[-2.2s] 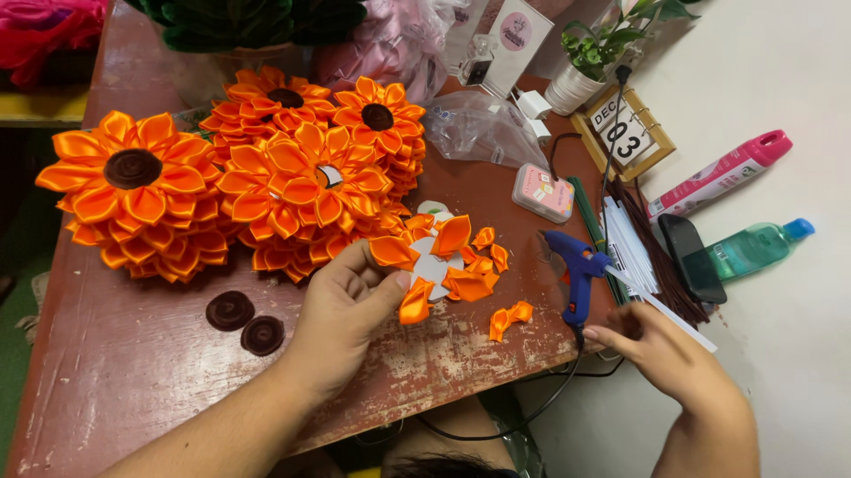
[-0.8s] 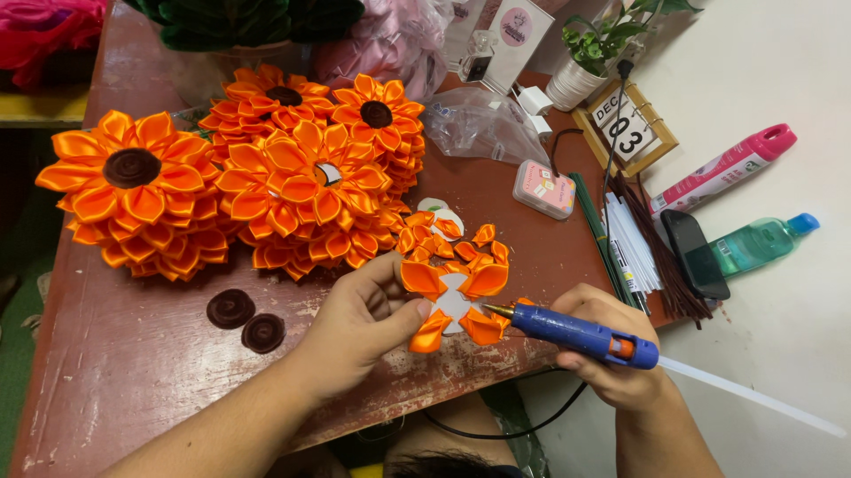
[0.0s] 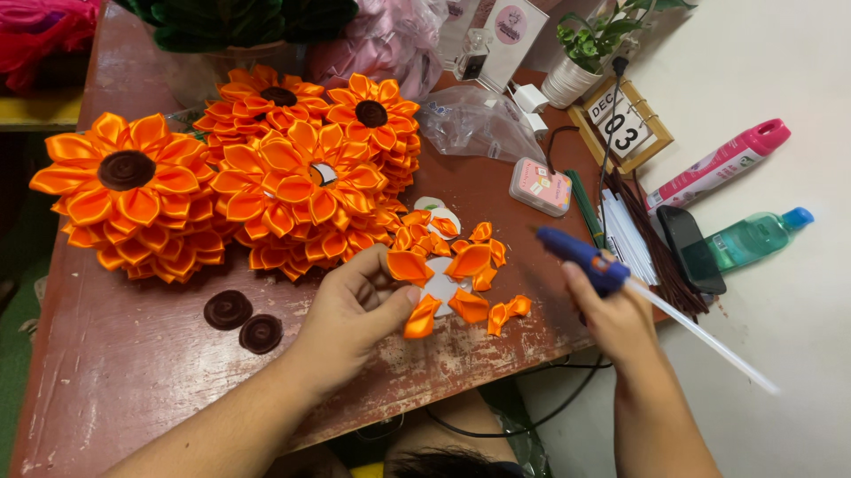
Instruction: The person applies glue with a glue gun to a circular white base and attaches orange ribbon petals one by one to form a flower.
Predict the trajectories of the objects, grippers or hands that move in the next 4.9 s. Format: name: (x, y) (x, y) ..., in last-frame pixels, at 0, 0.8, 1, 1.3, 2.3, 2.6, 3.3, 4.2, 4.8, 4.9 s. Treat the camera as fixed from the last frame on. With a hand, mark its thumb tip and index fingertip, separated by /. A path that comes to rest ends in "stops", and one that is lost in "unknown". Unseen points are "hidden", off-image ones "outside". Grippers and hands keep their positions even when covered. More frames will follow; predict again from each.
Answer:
white circular base with orange petals: (440, 284) (418, 251) (409, 245) (408, 244) (434, 277) (435, 281) stops
orange ribbon petal: hidden hidden hidden (435, 281) (471, 277) (469, 280) (473, 288) (478, 281) stops
left hand: (420, 294)/(422, 274) (397, 266)/(396, 237) (385, 258)/(385, 230) (389, 252)/(386, 228) (416, 280)/(419, 265) (420, 285)/(420, 276) (419, 294)/(421, 273) stops
right hand: (568, 270)/(572, 269) (458, 330)/(450, 287) (420, 310)/(403, 297) (450, 298)/(422, 302) (470, 285)/(493, 245) (462, 288)/(482, 239) (482, 283)/(482, 245) (459, 284)/(455, 276) stops

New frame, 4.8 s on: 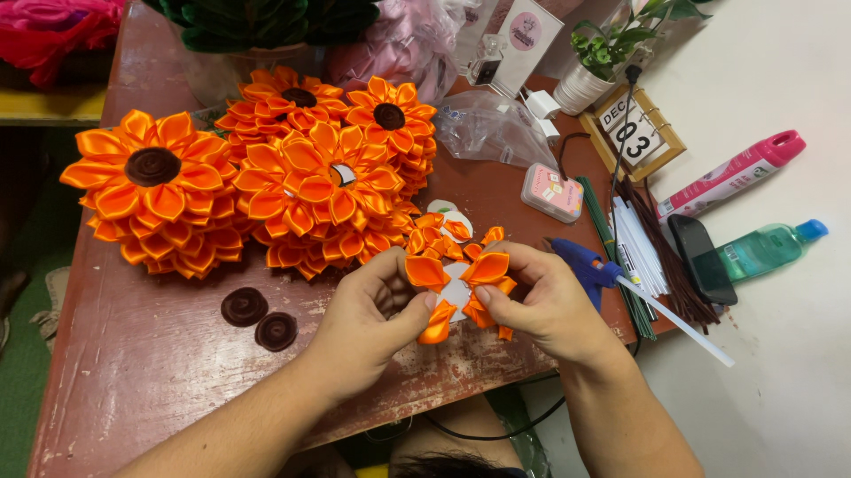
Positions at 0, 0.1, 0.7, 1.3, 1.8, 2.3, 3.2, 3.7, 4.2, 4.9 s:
white circular base with orange petals: (456, 288) (455, 287) (451, 281) (451, 286) (453, 288) (465, 267) (460, 262) (452, 267) (453, 259) (440, 249)
left hand: (438, 299)/(442, 279) (438, 295)/(440, 280) (435, 290)/(440, 266) (435, 293)/(438, 278) (437, 295)/(440, 281) (403, 272)/(428, 267) (441, 294)/(431, 280) (433, 285)/(425, 280) (439, 294)/(427, 260) (419, 274)/(408, 259)
right hand: (476, 289)/(474, 285) (476, 287)/(472, 281) (475, 279)/(465, 266) (471, 283)/(465, 277) (471, 287)/(461, 272) (487, 269)/(484, 254) (481, 271)/(480, 260) (473, 281)/(471, 272) (474, 272)/(475, 255) (559, 384)/(570, 393)

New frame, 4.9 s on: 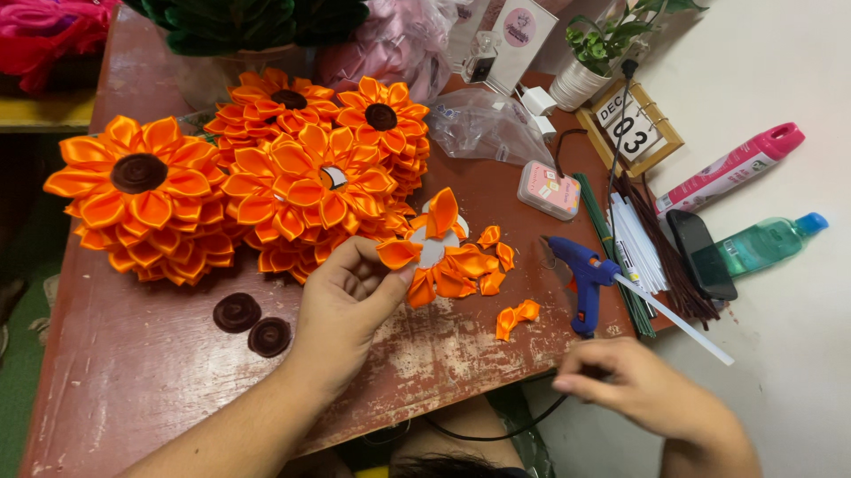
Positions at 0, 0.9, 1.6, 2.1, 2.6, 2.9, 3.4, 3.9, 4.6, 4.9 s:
blue glue gun: (586, 268) (572, 336) (561, 336) (587, 290) (590, 278) stops
white circular base with orange petals: (432, 251) (447, 286) (449, 292) (446, 285) (436, 276) (438, 276) (431, 266) (437, 275) stops
orange ribbon petal: (491, 283) (491, 283) (491, 283) (491, 283) (491, 283) (491, 283) (511, 264) (477, 285) (469, 288) (463, 284)
left hand: (412, 277)/(400, 261) (421, 287)/(414, 281) (426, 293)/(419, 289) (423, 288)/(416, 281) (413, 277)/(406, 269) (412, 272)/(408, 263) (402, 264)/(398, 256) (413, 271)/(409, 264) (421, 285)/(412, 279) (411, 273)/(408, 266)
right hand: (556, 385)/(567, 394) (552, 359)/(536, 331) (539, 356)/(532, 341) (562, 300)/(569, 298) (572, 307)/(610, 334) (504, 303)/(500, 283) (510, 264)/(506, 248) (471, 290)/(484, 279) (464, 285)/(483, 280) (475, 275)/(504, 259)

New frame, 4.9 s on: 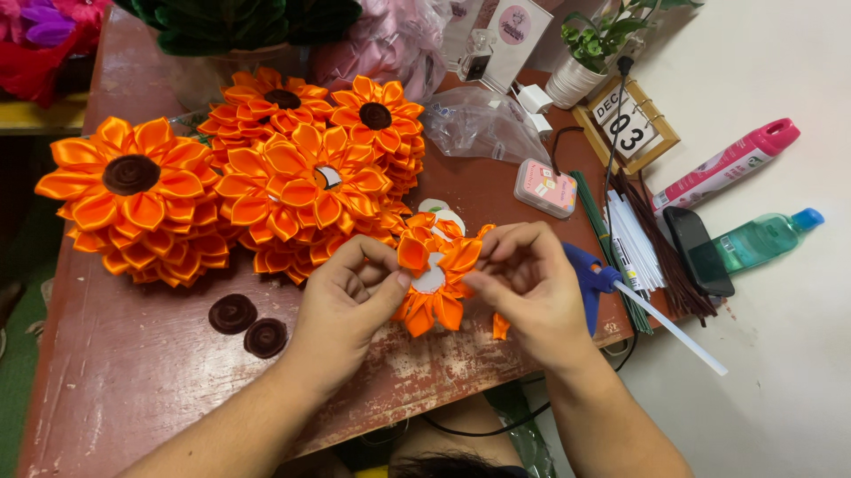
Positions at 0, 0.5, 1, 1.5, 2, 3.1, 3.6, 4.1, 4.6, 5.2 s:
blue glue gun: (590, 274) (590, 274) (590, 274) (590, 274) (590, 274) (588, 271) (562, 332) (550, 321) (566, 287) (582, 271)
white circular base with orange petals: (429, 278) (434, 280) (433, 280) (432, 269) (427, 259) (432, 271) (438, 284) (442, 289) (434, 281) (426, 272)
left hand: (406, 273)/(402, 266) (410, 280)/(407, 270) (413, 281)/(412, 271) (417, 284)/(410, 269) (413, 279)/(413, 261) (411, 278)/(415, 256) (418, 285)/(424, 266) (424, 291)/(428, 270) (417, 285)/(420, 269) (418, 288)/(419, 264)
right hand: (469, 275)/(498, 258) (443, 281)/(437, 267) (445, 282)/(443, 261) (454, 278)/(447, 260) (446, 274)/(448, 242) (570, 287)/(566, 278) (550, 356)/(542, 338) (537, 340)/(538, 333) (547, 300)/(559, 297) (563, 306)/(581, 314)

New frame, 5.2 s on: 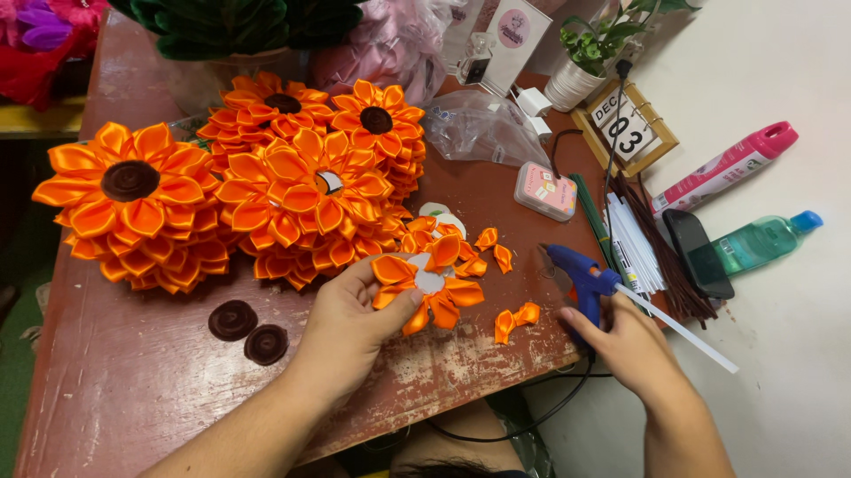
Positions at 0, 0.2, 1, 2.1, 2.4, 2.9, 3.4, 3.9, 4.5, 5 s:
white circular base with orange petals: (428, 278) (430, 279) (430, 288) (437, 306) (440, 310) (447, 276) (434, 267) stops
orange ribbon petal: (503, 327) (503, 327) (509, 308) (463, 310) (465, 314) hidden hidden hidden hidden hidden
left hand: (421, 293)/(421, 269) (421, 294)/(421, 272) (410, 284)/(421, 283) (422, 297)/(440, 291) (426, 298)/(441, 299) (425, 293)/(433, 267) (426, 282)/(417, 256) (424, 293)/(424, 272) (426, 293)/(426, 274) (421, 292)/(422, 266)
right hand: (565, 310)/(582, 318) (571, 330)/(613, 354) (510, 310)/(513, 300) (456, 307)/(453, 294) (457, 314)/(445, 299) (462, 287)/(460, 274) (468, 293)/(456, 263) (451, 287)/(458, 271) (447, 290)/(460, 274) (442, 301)/(452, 270)

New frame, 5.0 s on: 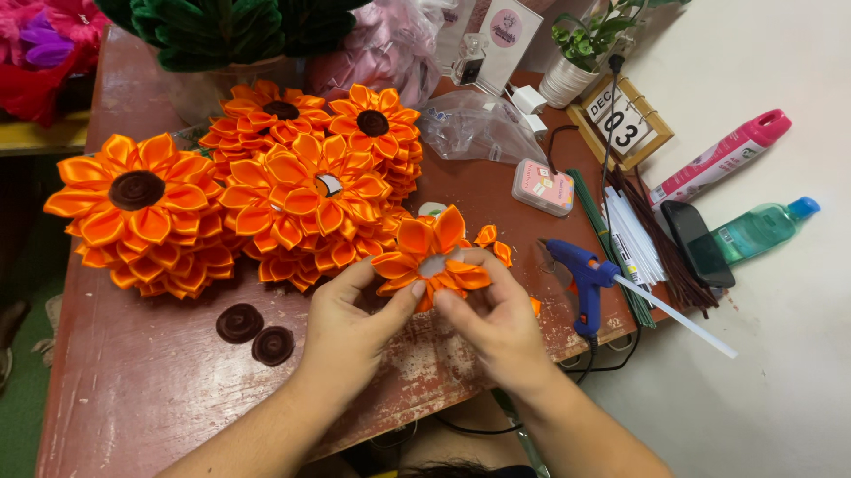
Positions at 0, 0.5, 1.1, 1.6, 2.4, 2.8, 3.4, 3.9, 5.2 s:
blue glue gun: (586, 270) (586, 270) (584, 318) (560, 315) (552, 315) (595, 262) (594, 273) stops
white circular base with orange petals: (432, 266) (421, 263) (437, 273) (442, 280) (445, 284) (438, 276) (432, 265) (439, 277) (434, 269)
left hand: (420, 287)/(420, 262) (413, 285)/(411, 248) (420, 286)/(422, 275) (424, 293)/(422, 278) (426, 296)/(422, 285) (420, 290)/(419, 274) (416, 280)/(416, 260) (421, 289)/(420, 271) (417, 284)/(413, 267)
right hand: (441, 296)/(450, 265) (602, 319)/(634, 346) (560, 338)/(557, 331) (536, 330)/(535, 321) (530, 326)/(542, 325) (582, 265)/(582, 254) (523, 299)/(521, 290) (469, 271)/(462, 251) (486, 281)/(503, 255)

